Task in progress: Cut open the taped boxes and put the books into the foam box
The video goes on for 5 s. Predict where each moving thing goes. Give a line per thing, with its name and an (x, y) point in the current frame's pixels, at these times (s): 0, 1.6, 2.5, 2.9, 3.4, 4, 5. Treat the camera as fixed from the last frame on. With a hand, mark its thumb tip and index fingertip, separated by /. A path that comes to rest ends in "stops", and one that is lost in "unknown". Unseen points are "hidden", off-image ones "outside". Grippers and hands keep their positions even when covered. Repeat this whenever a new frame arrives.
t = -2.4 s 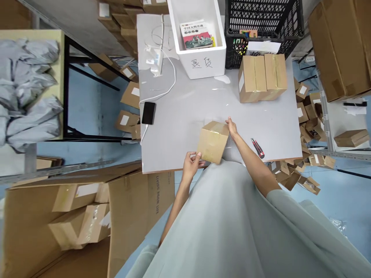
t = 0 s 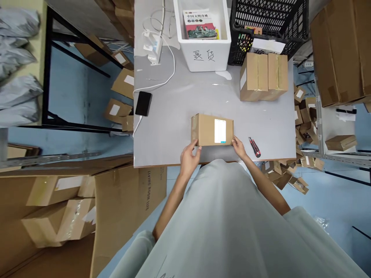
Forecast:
small taped cardboard box: (212, 130) (214, 127) (220, 132) (221, 133) (218, 129) (217, 135) (218, 129)
left hand: (201, 147)/(199, 139) (206, 140)/(204, 133) (214, 140)/(203, 132) (213, 132)/(203, 130) (210, 142)/(197, 132) (210, 146)/(201, 141) (210, 141)/(208, 139)
right hand: (231, 138)/(230, 134) (226, 138)/(224, 130) (236, 136)/(232, 141) (234, 135)/(232, 130) (234, 139)/(232, 133) (234, 142)/(232, 140) (230, 141)/(231, 141)

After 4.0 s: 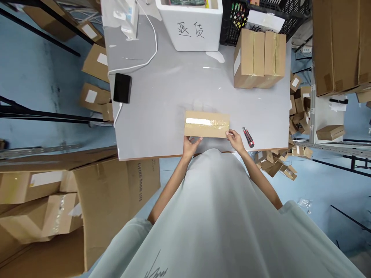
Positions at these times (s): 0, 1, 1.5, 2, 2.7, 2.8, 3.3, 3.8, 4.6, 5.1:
red and black utility knife: (248, 137) (248, 137) (248, 137) (247, 136) (237, 122) (223, 121) (201, 123) (198, 123) (195, 124) (217, 121)
left hand: (202, 137)/(192, 131) (201, 132)/(199, 129) (201, 133)/(199, 131) unknown
right hand: (226, 132)/(225, 131) (223, 132)/(224, 132) (222, 133)/(223, 131) (245, 138)/(248, 134) (237, 126)/(238, 121) (227, 125)/(227, 121) (211, 124)/(206, 123) (207, 126)/(202, 124) (201, 125)/(198, 126) (225, 124)/(218, 120)

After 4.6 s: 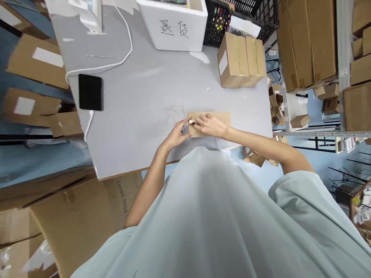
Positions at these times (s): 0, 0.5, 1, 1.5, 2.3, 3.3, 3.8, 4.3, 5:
small taped cardboard box: (209, 124) (214, 123) (209, 123) (206, 123) (208, 120) (216, 120) (224, 119) (223, 119) (236, 118)
red and black utility knife: (197, 124) (220, 119) (203, 123) (200, 125) (195, 121) (241, 121) (246, 122) (238, 126) (244, 127)
left hand: (193, 133)/(190, 118) (193, 132)/(189, 117) (194, 135)/(190, 115) (194, 136)/(190, 113) (198, 132)/(189, 111) (199, 131)/(185, 111) (206, 128)/(207, 108) (205, 126)/(209, 112) (222, 136)/(229, 108)
right hand: (200, 125)/(196, 126) (224, 121)/(215, 119) (211, 128)/(199, 123) (210, 129)/(197, 126) (200, 125)/(194, 123) (244, 124)/(232, 122) (241, 128)/(238, 120) (226, 130)/(227, 125) (233, 126)/(234, 131)

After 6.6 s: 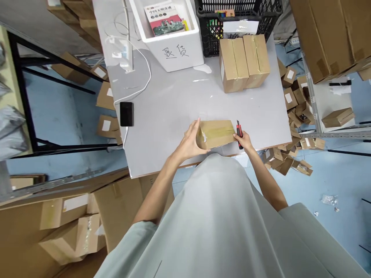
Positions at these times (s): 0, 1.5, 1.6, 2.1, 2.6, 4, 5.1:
small taped cardboard box: (216, 134) (209, 139) (210, 140) (209, 139) (210, 138) (217, 137) (212, 135)
red and black utility knife: (239, 134) (203, 141) (204, 142) (201, 142) (199, 141) (250, 130) (234, 137)
left hand: (210, 151)/(197, 116) (198, 150)/(195, 131) (199, 150)/(197, 131) (198, 149)/(197, 131) (198, 149)/(196, 130) (204, 143)/(200, 128) (215, 139)/(220, 122)
right hand: (233, 133)/(239, 135) (210, 142)/(205, 138) (209, 142)/(204, 139) (208, 143)/(201, 139) (203, 143)/(198, 140) (251, 134)/(248, 127) (226, 141)/(229, 134)

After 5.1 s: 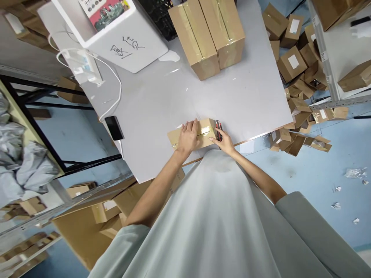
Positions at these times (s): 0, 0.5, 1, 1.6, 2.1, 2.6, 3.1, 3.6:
red and black utility knife: (219, 131) (219, 128) (219, 133) (218, 131) (225, 143) (223, 137) (219, 131) (218, 130)
left hand: (197, 137)/(198, 118) (199, 135)/(200, 118) (200, 135)/(199, 120) (202, 134)/(200, 121) (203, 135)/(202, 122) (201, 136)/(202, 131) (206, 140)/(200, 129) (207, 139)/(200, 129)
right hand: (210, 138)/(214, 128) (216, 131)/(218, 120) (216, 136)/(214, 126) (217, 135)/(212, 125) (224, 146)/(220, 136) (222, 141)/(219, 131) (218, 135)/(215, 124) (218, 134)/(212, 124)

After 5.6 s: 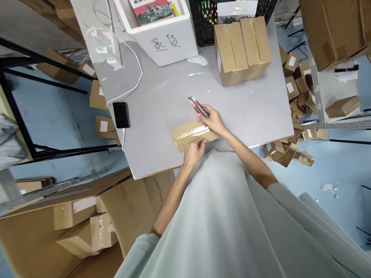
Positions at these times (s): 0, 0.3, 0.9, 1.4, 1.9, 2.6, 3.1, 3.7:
red and black utility knife: (199, 108) (227, 126) (222, 129) (223, 128) (226, 135) (226, 137) (227, 147) (221, 127)
left hand: (205, 140)/(206, 142) (206, 130)/(204, 116) (207, 132)/(204, 119) (208, 132)/(205, 120) (207, 134)/(208, 123) (213, 145)/(210, 133) (211, 146)/(211, 137) (184, 136)/(180, 135)
right hand: (197, 115)/(198, 107) (222, 128)/(223, 125) (220, 133)/(218, 126) (222, 132)/(217, 125) (226, 141)/(222, 134) (224, 142)/(221, 134) (228, 149)/(224, 143) (214, 134)/(223, 135)

